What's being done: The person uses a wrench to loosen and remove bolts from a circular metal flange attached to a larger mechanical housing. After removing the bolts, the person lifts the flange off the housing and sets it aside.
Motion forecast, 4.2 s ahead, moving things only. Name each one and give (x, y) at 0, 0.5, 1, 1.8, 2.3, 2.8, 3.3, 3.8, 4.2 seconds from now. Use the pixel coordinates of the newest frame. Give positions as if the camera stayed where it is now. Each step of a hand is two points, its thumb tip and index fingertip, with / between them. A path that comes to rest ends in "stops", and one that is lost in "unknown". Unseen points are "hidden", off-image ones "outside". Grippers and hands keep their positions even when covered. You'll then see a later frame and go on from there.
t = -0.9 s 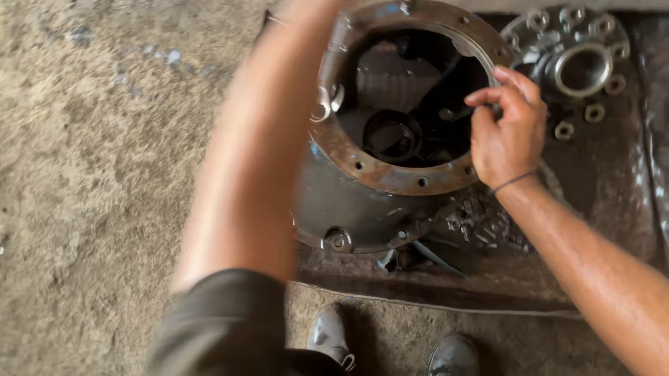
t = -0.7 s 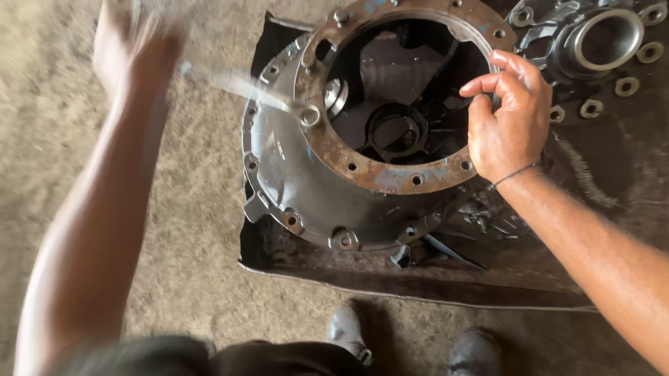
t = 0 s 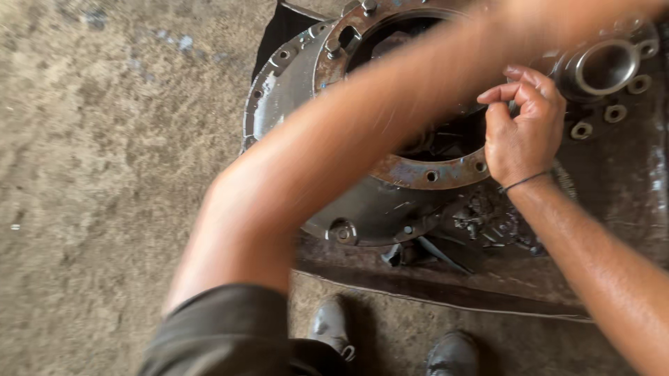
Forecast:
silver double-ended ring wrench: (211, 97) (199, 129) (386, 196) (325, 197) (474, 54) (210, 106) (466, 60) (308, 185) (393, 16)
steel hex-head bolt: (320, 104) (321, 103) (331, 103) hidden hidden hidden (350, 96) (340, 99) (350, 98)
right hand: (499, 106)/(485, 108) (493, 110)/(481, 112) (395, 187)/(402, 208) (310, 220)/(307, 212) outside/(572, 6) (117, 133)/(161, 112) outside/(474, 7) (258, 206)/(282, 189) outside

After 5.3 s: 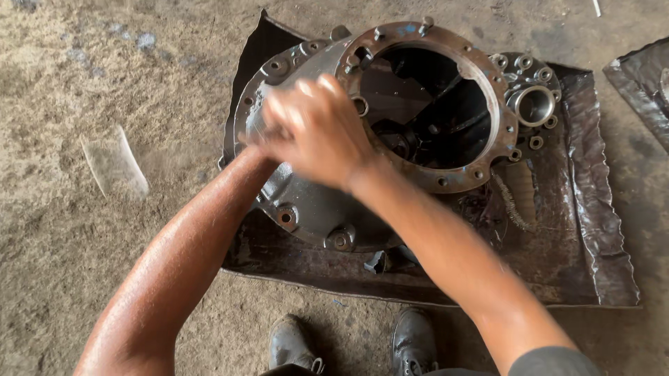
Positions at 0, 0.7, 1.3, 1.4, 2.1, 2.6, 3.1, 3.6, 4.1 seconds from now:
silver double-ended ring wrench: (261, 134) (283, 57) (469, 115) (509, 95) (514, 143) (521, 149) (522, 151) (489, 107) (504, 127)
steel hex-head bolt: (359, 106) (359, 104) (360, 103) (360, 102) (352, 104) (344, 106) (343, 105) (353, 103) (352, 102)
left hand: (353, 124)/(353, 106) (356, 123)/(352, 103) (358, 117)/(366, 97) (360, 115)/(366, 94) (358, 122)/(346, 91) (345, 122)/(342, 107) (360, 123)/(338, 104) (373, 123)/(366, 101) (361, 126)/(338, 96)
right hand: (256, 135)/(277, 111) (265, 78)/(287, 72) (491, 77)/(453, 90) (523, 62)/(478, 81) (498, 107)/(473, 112) (503, 107)/(475, 107) (505, 108)/(479, 109) (501, 105)/(472, 108) (503, 105)/(478, 103)

